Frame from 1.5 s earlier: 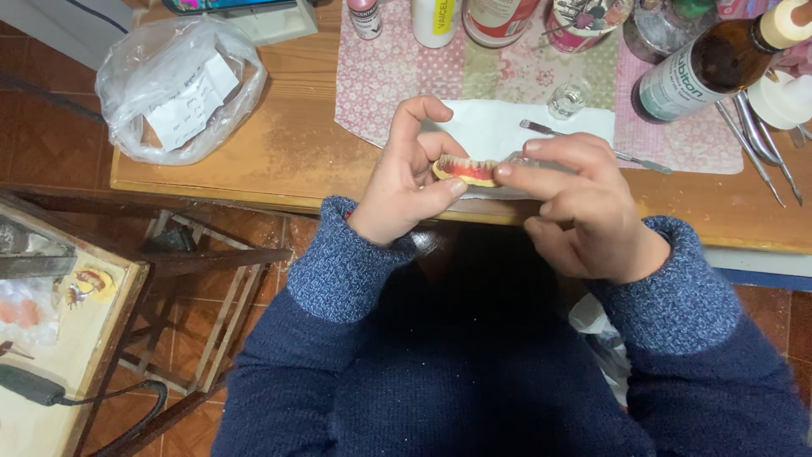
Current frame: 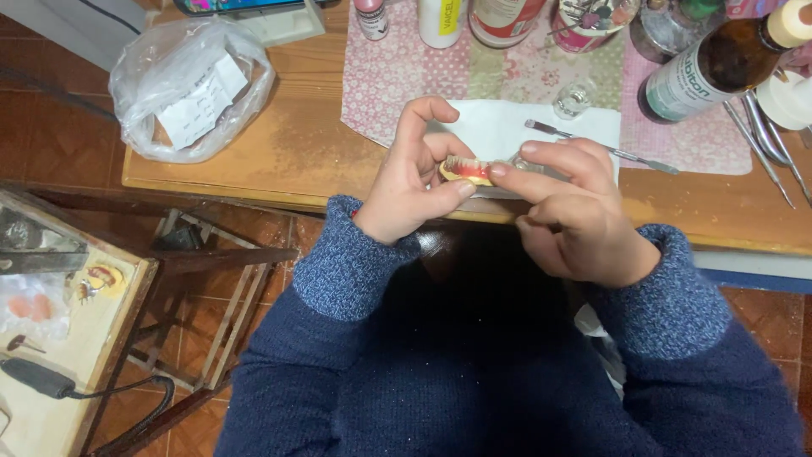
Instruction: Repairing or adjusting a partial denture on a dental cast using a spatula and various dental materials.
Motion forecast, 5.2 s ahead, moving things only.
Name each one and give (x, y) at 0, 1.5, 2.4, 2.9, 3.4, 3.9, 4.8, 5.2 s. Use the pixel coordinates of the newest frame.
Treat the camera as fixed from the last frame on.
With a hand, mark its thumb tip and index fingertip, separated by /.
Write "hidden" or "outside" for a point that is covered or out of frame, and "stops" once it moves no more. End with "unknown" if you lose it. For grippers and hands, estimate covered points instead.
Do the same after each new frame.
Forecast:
denture on yellow dental cast: (467, 171) (482, 174) (487, 171) (478, 178) (478, 182) (473, 184) (476, 186) (478, 188)
metal dental spatula: (603, 147) (611, 149) (674, 94) (615, 185) (593, 172) (604, 178) (603, 159) (604, 155)
left hand: (469, 188)/(451, 115) (466, 187)/(452, 118) (467, 187)/(451, 117) (463, 193)/(452, 121) (464, 195)/(453, 121) (464, 197)/(452, 122) stops
right hand: (523, 204)/(543, 213) (644, 156)/(653, 144) (628, 89)/(626, 88) (583, 182)/(579, 178) (568, 177)/(588, 166) (576, 181)/(598, 172) (574, 171)/(594, 153) (579, 167)/(595, 149)

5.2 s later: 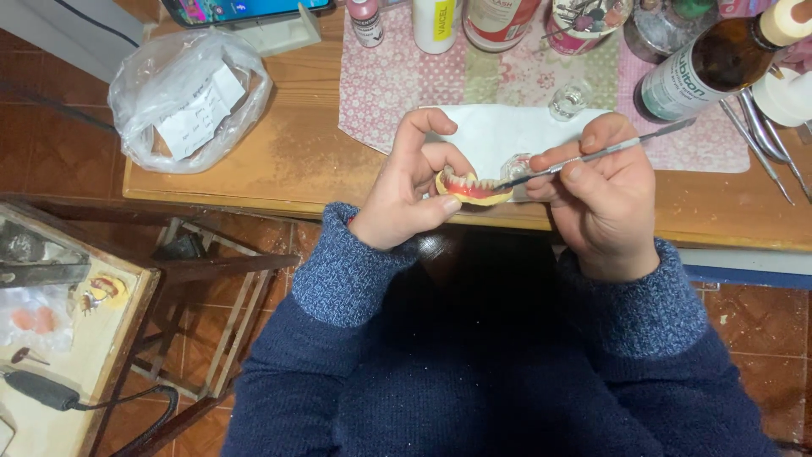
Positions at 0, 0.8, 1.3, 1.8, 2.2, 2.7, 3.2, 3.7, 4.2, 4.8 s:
denture on yellow dental cast: (472, 189) (465, 166) (468, 139) (472, 108) (472, 108) (472, 108) (461, 122) (451, 133) (445, 146) (472, 204)
metal dental spatula: (596, 154) (711, 133) (643, 186) (633, 206) (643, 196) (631, 220) (704, 112) (664, 115) (683, 144) (590, 197)
left hand: (455, 202)/(448, 129) (459, 185)/(432, 122) (483, 192)/(485, 108) (525, 196)/(538, 154) (527, 201)/(544, 154) (527, 174)/(542, 141) (525, 196)/(510, 124) (446, 169)/(443, 102) (457, 164)/(436, 106) (470, 221)/(449, 153)
right hand: (572, 166)/(588, 148) (661, 125)/(692, 118) (599, 169)/(606, 170) (573, 194)/(574, 181) (585, 181)/(584, 184) (586, 193)/(585, 192) (670, 92)/(667, 97) (626, 104)/(617, 108) (694, 140)/(670, 146) (619, 197)/(592, 203)

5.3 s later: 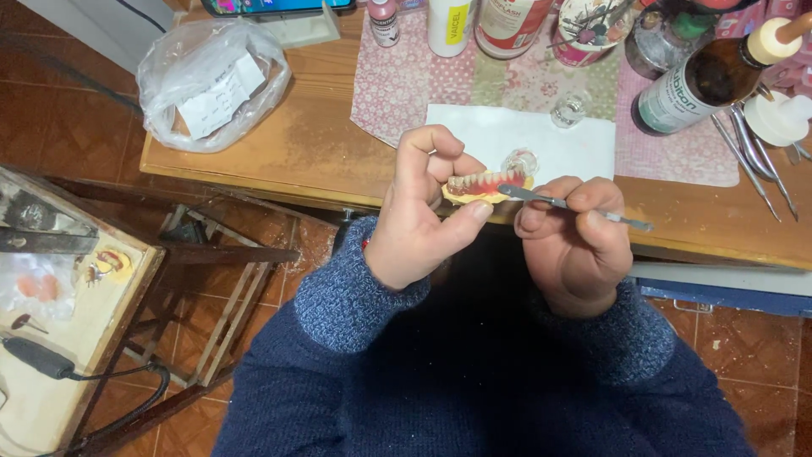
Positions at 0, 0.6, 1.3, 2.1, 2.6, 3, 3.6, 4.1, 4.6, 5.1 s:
denture on yellow dental cast: (487, 187) (471, 164) (484, 131) (499, 150) (497, 152) (496, 153) (494, 152) (496, 153) (498, 145) (495, 139)
metal dental spatula: (574, 207) (652, 184) (605, 146) (608, 155) stops
left hand: (482, 207)/(458, 149) (463, 182)/(439, 133) (478, 151)/(450, 98) (493, 184)/(465, 121) (492, 185)/(465, 122) (496, 187)/(465, 123) (500, 186)/(467, 125) (496, 185)/(465, 124) (491, 179)/(463, 119) (490, 174)/(458, 118)
right hand: (589, 219)/(576, 211) (648, 196)/(648, 192) (613, 148)/(609, 146) (545, 227)/(557, 228) (548, 219)/(566, 218) (530, 226)/(542, 228) (537, 225)/(553, 234) (547, 204)/(573, 209) (554, 202)/(585, 206) (597, 128)/(611, 104)

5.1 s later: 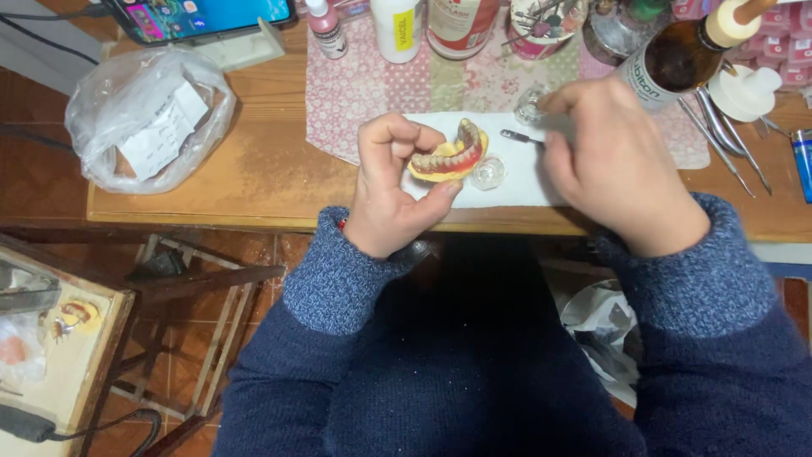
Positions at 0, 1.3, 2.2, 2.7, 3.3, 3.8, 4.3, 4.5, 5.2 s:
denture on yellow dental cast: (450, 154) (450, 157) (447, 162) (450, 163) (450, 166) (448, 166) (444, 143) (440, 137) (450, 123)
metal dental spatula: (530, 140) (530, 140) (530, 140) (530, 140) (530, 140) (530, 140) (579, 161) (575, 155) (693, 273)
left hand: (454, 184)/(413, 132) (461, 188)/(418, 133) (461, 188)/(417, 134) (460, 186)/(419, 136) (461, 192)/(420, 138) (464, 188)/(421, 138) (449, 173)/(440, 127) (441, 178)/(431, 120) (495, 193)/(498, 145)
right hand: (556, 130)/(566, 106) (499, 211)/(513, 213) (494, 215)/(496, 214) (485, 222)/(478, 215) (496, 220)/(485, 211) (503, 215)/(507, 224) (596, 169)/(601, 164) (603, 174)/(601, 168) (626, 245)/(617, 227)

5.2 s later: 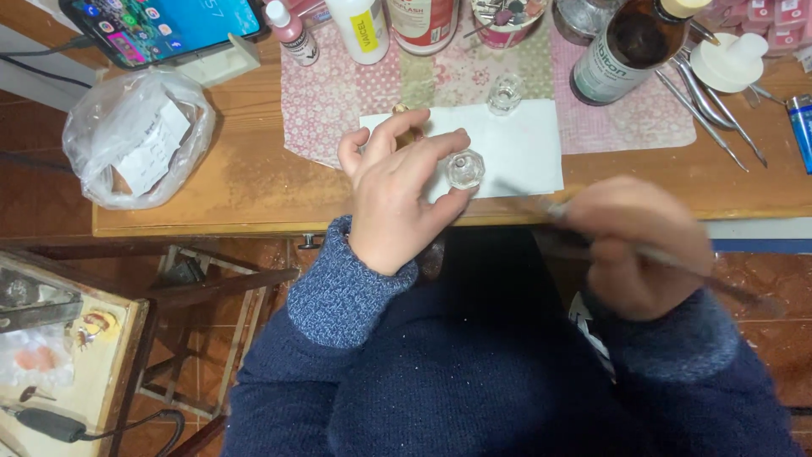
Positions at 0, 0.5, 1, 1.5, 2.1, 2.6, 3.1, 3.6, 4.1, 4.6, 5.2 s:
denture on yellow dental cast: (406, 122) (406, 122) (406, 122) (406, 122) (406, 122) (406, 122) (406, 122) (405, 153) (411, 190) (410, 190) (401, 157)
metal dental spatula: (660, 256) (578, 251) (566, 253) (555, 258) (548, 246) (639, 155) (603, 120) (599, 168) (550, 201) (560, 205) (538, 162)
small clear glass dappen dish: (464, 169) (474, 186) (473, 188) (471, 187) (460, 178) (456, 163) stops
left hand: (466, 189)/(460, 142) (471, 201)/(475, 157) (470, 198)/(476, 163) (468, 197)/(472, 164) (476, 186)/(451, 153) (475, 190)/(449, 141) (403, 181)/(383, 135) (407, 179)/(387, 154) (418, 217)/(390, 185) (420, 216)/(389, 184) (398, 179)/(374, 147)
right hand: (592, 232)/(581, 214) (532, 224)/(519, 206) (522, 228)/(512, 212) (517, 228)/(512, 215) (520, 237)/(512, 216) (624, 140)/(614, 133) (576, 112)/(565, 114) (598, 173)/(583, 169) (556, 215)/(543, 213) (554, 216)/(546, 211) (584, 161)/(550, 136)

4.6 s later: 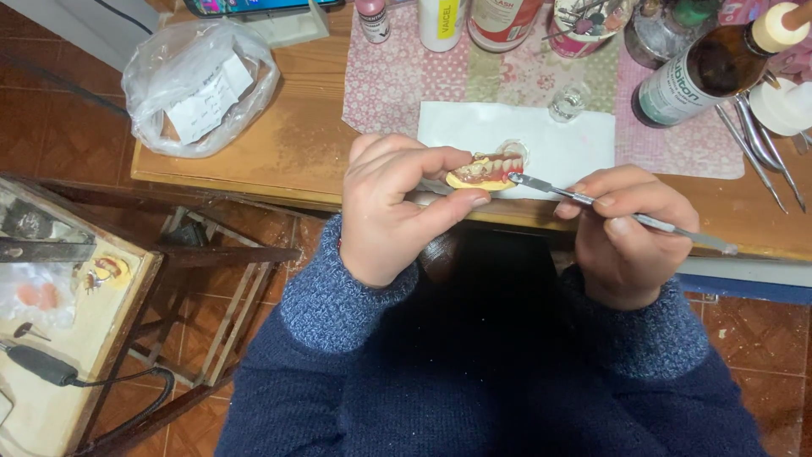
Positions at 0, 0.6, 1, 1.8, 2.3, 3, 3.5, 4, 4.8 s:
denture on yellow dental cast: (486, 170) (471, 138) (483, 124) (484, 123) (494, 136) (499, 164) (497, 168) (496, 171) (498, 183)
metal dental spatula: (619, 211) (598, 167) (587, 145) (698, 163) (673, 113) (645, 171) (646, 177) (651, 171) (647, 167)
left hand: (485, 199)/(461, 162) (460, 161)/(443, 125) (471, 147)/(458, 108) (473, 146)/(459, 108) (484, 157)/(470, 120) (494, 189)/(477, 144) (492, 193)/(475, 150) (489, 195)/(473, 155) (489, 202)/(481, 161)
right hand: (612, 220)/(603, 215) (645, 172)/(614, 143) (605, 161)/(603, 154) (666, 114)/(674, 111) (639, 98)/(622, 105) (655, 166)/(620, 179) (658, 177)/(620, 178) (653, 167)/(619, 172) (645, 164)/(617, 177)

